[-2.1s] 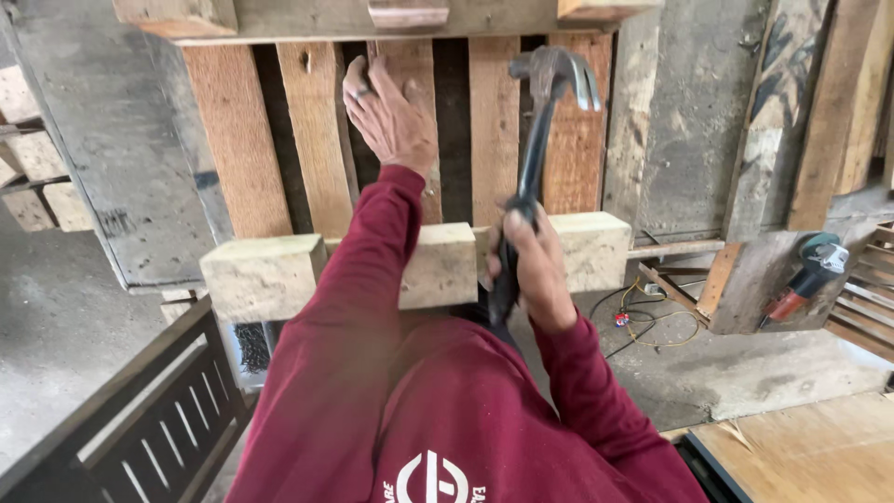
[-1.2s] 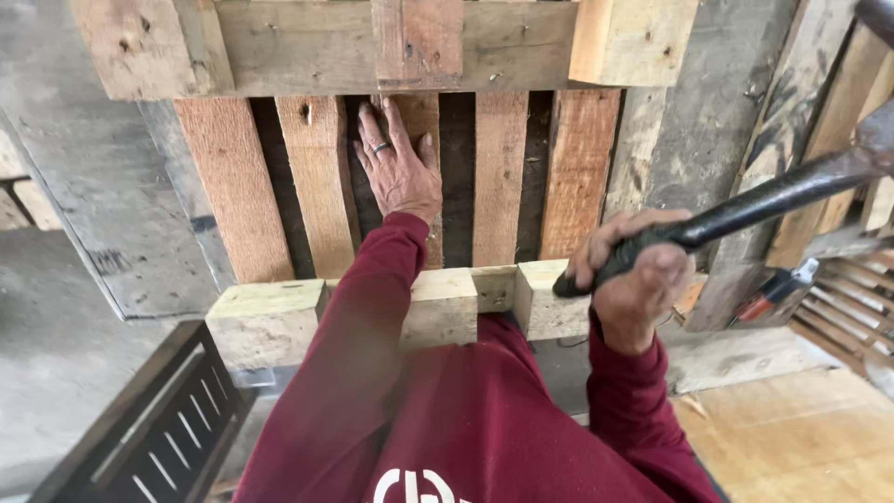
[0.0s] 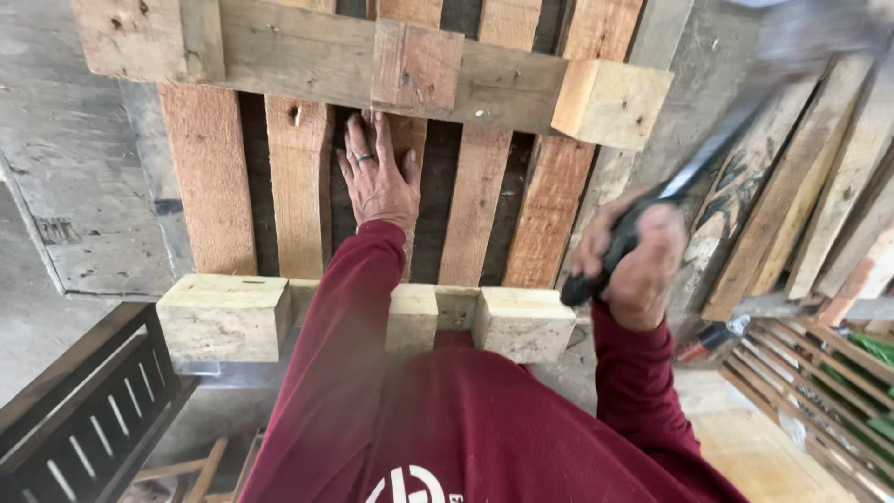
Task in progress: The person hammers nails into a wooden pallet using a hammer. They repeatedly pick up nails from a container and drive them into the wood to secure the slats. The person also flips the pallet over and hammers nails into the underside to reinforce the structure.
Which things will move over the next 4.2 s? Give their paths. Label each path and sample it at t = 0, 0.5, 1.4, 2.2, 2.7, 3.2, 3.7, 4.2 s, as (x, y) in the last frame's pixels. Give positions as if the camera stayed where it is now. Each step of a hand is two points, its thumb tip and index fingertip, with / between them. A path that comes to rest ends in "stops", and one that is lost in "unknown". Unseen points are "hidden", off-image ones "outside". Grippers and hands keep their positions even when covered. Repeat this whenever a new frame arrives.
claw hammer with black grip: (705, 161) (771, 165) (578, 141) (345, 181) (348, 165) (382, 134) (328, 73) (308, 119)
left hand: (412, 154)/(376, 111) (413, 150)/(379, 108) (408, 151)/(370, 109) (230, 132)/(161, 108) (233, 134)/(163, 105) (231, 124)/(159, 92) (252, 120)/(170, 97) (251, 119)/(173, 93)
right hand: (651, 209)/(608, 212) (673, 234)/(629, 209) (550, 186)/(550, 199) (343, 230)/(334, 255) (336, 224)/(335, 245) (361, 206)/(376, 206) (321, 149)/(296, 156) (253, 173)/(263, 155)

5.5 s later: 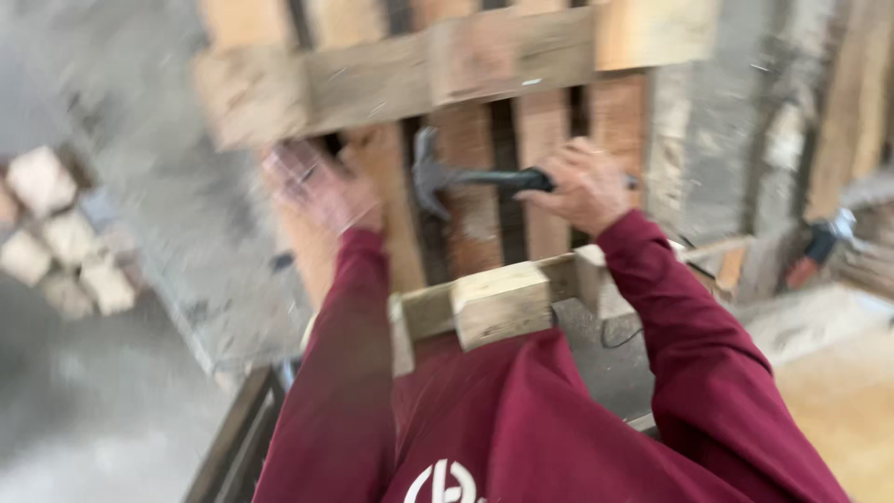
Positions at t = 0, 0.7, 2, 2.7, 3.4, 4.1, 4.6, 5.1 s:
pair of tan and yellow-edged planks: (873, 112) (873, 112) outside outside outside outside outside (837, 121)
pale gray-beige plank: hidden outside hidden outside outside (858, 115) stops
left hand: (345, 150)/(288, 139) (752, 247)/(752, 214) (797, 121)/(775, 104) (846, 97)/(793, 93) (838, 76)/(802, 75) outside outside (737, 211)/(728, 202)
right hand: (514, 192)/(533, 169) (792, 168)/(807, 150) (845, 101)/(875, 78) outside/(885, 75) (857, 113)/outside outside outside (740, 230)/(777, 172)

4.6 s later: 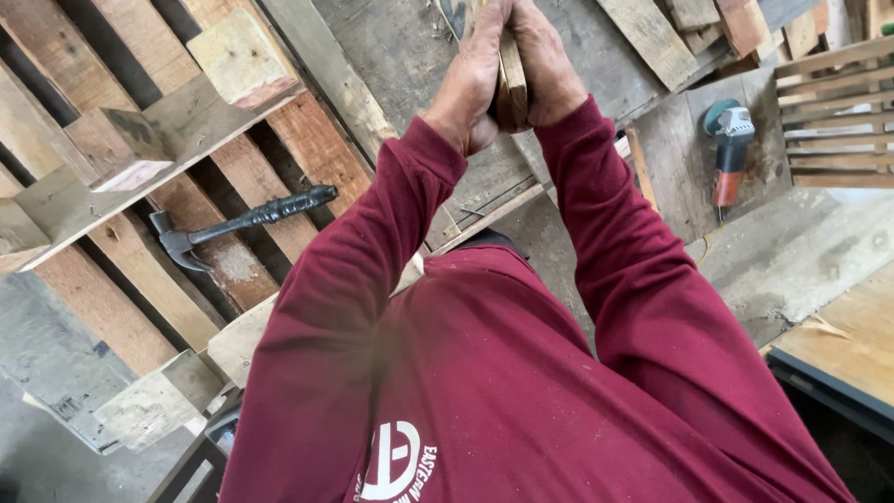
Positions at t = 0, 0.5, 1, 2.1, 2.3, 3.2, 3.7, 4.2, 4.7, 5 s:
pair of tan and yellow-edged planks: (508, 56) (358, 119) (425, 61) (532, 9) (536, 36) outside outside (483, 57) (455, 97) (458, 137)
dark gray weathered plank: (694, 13) (694, 13) (694, 13) (544, 21) (541, 44) outside stops
plank with pale and brown faces: hidden hidden hidden outside outside outside outside (531, 70) (500, 100) (503, 133)
left hand: outside/(511, 9) (381, 209)/(415, 198) (453, 168)/(451, 156) (530, 47)/(548, 56) (521, 50)/(547, 56) (502, 85)/(485, 69) (518, 77)/(507, 65) (494, 101)/(494, 106) (481, 105)/(473, 105) (456, 107)/(473, 107)
right hand: outside/(487, 3) (382, 225)/(404, 162) (578, 104)/(604, 75) (616, 51)/(586, 43) (608, 26)/(566, 56) (611, 73)/(631, 33) (623, 43)/(610, 46) (571, 144)/(571, 114) (536, 164)/(540, 131) (546, 148)/(531, 127)

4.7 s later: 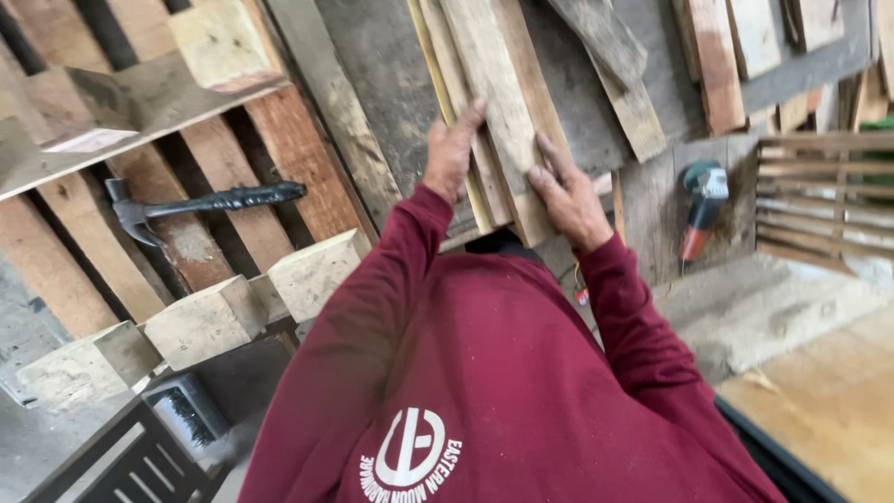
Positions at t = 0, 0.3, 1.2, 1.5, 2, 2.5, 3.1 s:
pair of tan and yellow-edged planks: (450, 91) (449, 134) (405, 25) (449, 7) outside (409, 6) outside
plank with pale and brown faces: (500, 98) (500, 134) (447, 15) outside outside outside outside
left hand: (479, 102)/(473, 100) (451, 102)/(471, 102) (458, 135)/(453, 120) (489, 115)/(480, 94) (491, 94)/(477, 83) (478, 94)/(456, 90) (518, 38)/(510, 32)
right hand: (535, 171)/(542, 136) (545, 156)/(532, 131) (469, 203)/(497, 164) (540, 160)/(572, 119) (743, 16)/outside outside outside

